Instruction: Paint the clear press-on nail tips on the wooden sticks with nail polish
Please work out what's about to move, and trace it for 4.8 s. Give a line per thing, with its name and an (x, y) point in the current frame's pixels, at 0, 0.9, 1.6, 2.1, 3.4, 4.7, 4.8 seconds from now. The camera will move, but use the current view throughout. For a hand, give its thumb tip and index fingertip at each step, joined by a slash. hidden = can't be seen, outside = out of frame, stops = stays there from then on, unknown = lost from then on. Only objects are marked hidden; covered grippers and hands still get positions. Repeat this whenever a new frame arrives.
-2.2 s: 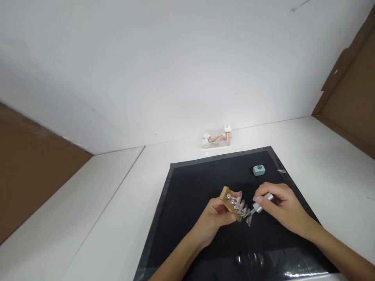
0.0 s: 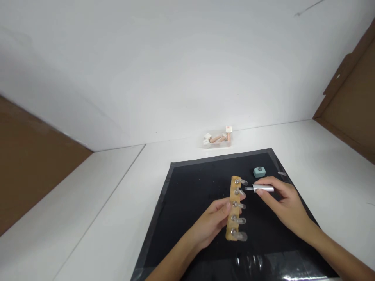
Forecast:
silver nail polish brush cap: (262, 188) (261, 191) (264, 193) (264, 198) (265, 201) (265, 205) (265, 205)
left hand: (232, 203)/(244, 198) (232, 202)/(243, 197) (227, 200)/(241, 195) (228, 203)/(245, 201) (225, 199)/(243, 198) (225, 198)/(242, 198) (228, 200)/(243, 200)
right hand: (257, 188)/(254, 189) (257, 192)/(254, 192) (259, 193)/(258, 192) (259, 198)/(255, 198) (261, 199)/(257, 202) (262, 204)/(257, 208) (262, 203)/(257, 208)

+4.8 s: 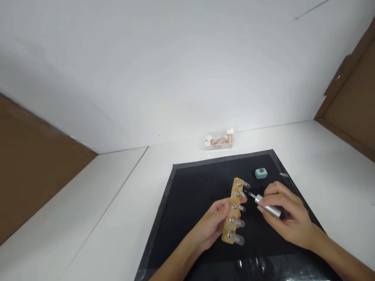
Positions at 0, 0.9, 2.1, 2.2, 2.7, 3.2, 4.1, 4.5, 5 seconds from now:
silver nail polish brush cap: (267, 205) (263, 211) (263, 210) (263, 210) (265, 210) (272, 197) (270, 201) (272, 198) (267, 201)
left hand: (229, 201)/(245, 202) (230, 202)/(244, 201) (232, 201)/(244, 199) (231, 201)/(244, 199) (227, 197)/(242, 197) (232, 205)/(244, 201) (231, 205)/(243, 198) (231, 205)/(243, 200) (234, 207)/(246, 206)
right hand: (263, 204)/(258, 209) (264, 207)/(255, 215) (265, 206)/(253, 217) (266, 208)/(253, 219) (269, 209)/(257, 220) (270, 200)/(268, 204) (265, 205)/(266, 211) (268, 201)/(267, 206) (261, 205)/(262, 208)

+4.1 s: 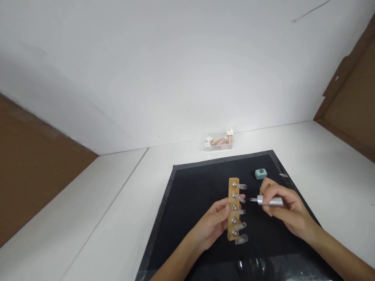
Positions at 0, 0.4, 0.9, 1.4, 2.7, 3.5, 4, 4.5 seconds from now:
silver nail polish brush cap: (269, 201) (271, 198) (266, 201) (273, 194) (271, 168) (266, 169) stops
left hand: (231, 205)/(243, 198) (230, 205)/(242, 200) (234, 207)/(245, 206) (228, 201)/(239, 195) stops
right hand: (264, 205)/(265, 211) (267, 201)/(266, 206) (260, 206)/(261, 208) (269, 198)/(269, 200) (265, 171)/(263, 167) (262, 172)/(259, 166) (262, 172)/(258, 164) (265, 175)/(260, 164)

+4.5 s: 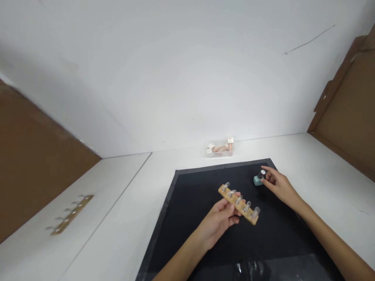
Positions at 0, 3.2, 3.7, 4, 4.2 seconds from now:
left hand: (237, 205)/(240, 196) (206, 150)/(205, 147) unknown

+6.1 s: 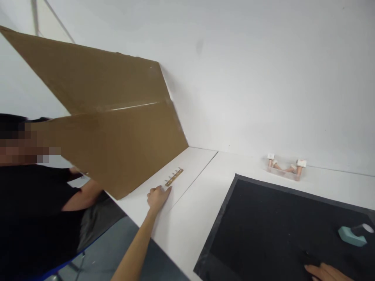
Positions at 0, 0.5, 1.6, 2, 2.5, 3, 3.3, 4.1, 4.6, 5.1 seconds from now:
wooden stick with clear nail tips: (174, 177) (194, 174) outside (341, 278) stops
silver nail polish brush cap: (363, 229) (363, 229) outside outside outside stops
teal nail polish bottle: (352, 237) (352, 237) (365, 226) outside outside stops
white square nail polish bottle: (302, 163) (302, 163) (302, 163) (302, 163) (301, 163) (304, 161) (306, 160) (319, 234) (307, 233) (299, 229)
pink nail polish brush cap: (299, 172) (299, 172) (299, 172) (299, 172) (299, 173) (308, 172) (316, 171) (345, 242) (333, 246) (325, 245)
left hand: (169, 186)/(162, 185) (188, 178)/(187, 182) outside/(323, 268) (308, 255)/(313, 240) (311, 166)/(307, 160) (317, 161)/(311, 155) (320, 159)/(314, 160) (341, 256)/(326, 227) (319, 226)/(311, 238) (307, 213)/(296, 232)

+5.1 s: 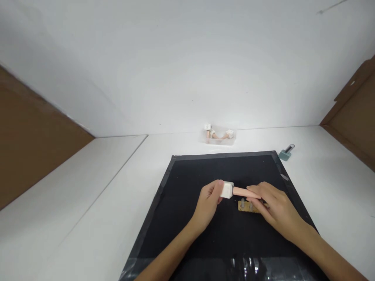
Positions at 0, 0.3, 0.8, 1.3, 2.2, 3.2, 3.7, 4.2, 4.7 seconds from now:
white square nail polish bottle: (227, 190) (227, 190) (226, 192) (225, 192) (223, 192) (213, 187) (207, 189) (213, 188) (217, 191)
pink nail polish brush cap: (246, 193) (244, 193) (245, 193) (246, 192) (250, 191) (258, 188) (259, 188) (259, 188) (260, 192)
left hand: (224, 178)/(219, 198) (225, 183)/(221, 195) (224, 186)/(218, 200) (222, 187)/(217, 200) (221, 181)/(214, 200) (208, 173)/(214, 188) (204, 172)/(214, 185) (217, 184)/(216, 189) (218, 178)/(208, 196)
right hand: (250, 196)/(243, 193) (251, 191)/(247, 197) (250, 192)/(247, 196) (250, 192)/(244, 193) (255, 192)/(251, 193) (263, 189)/(259, 189) stops

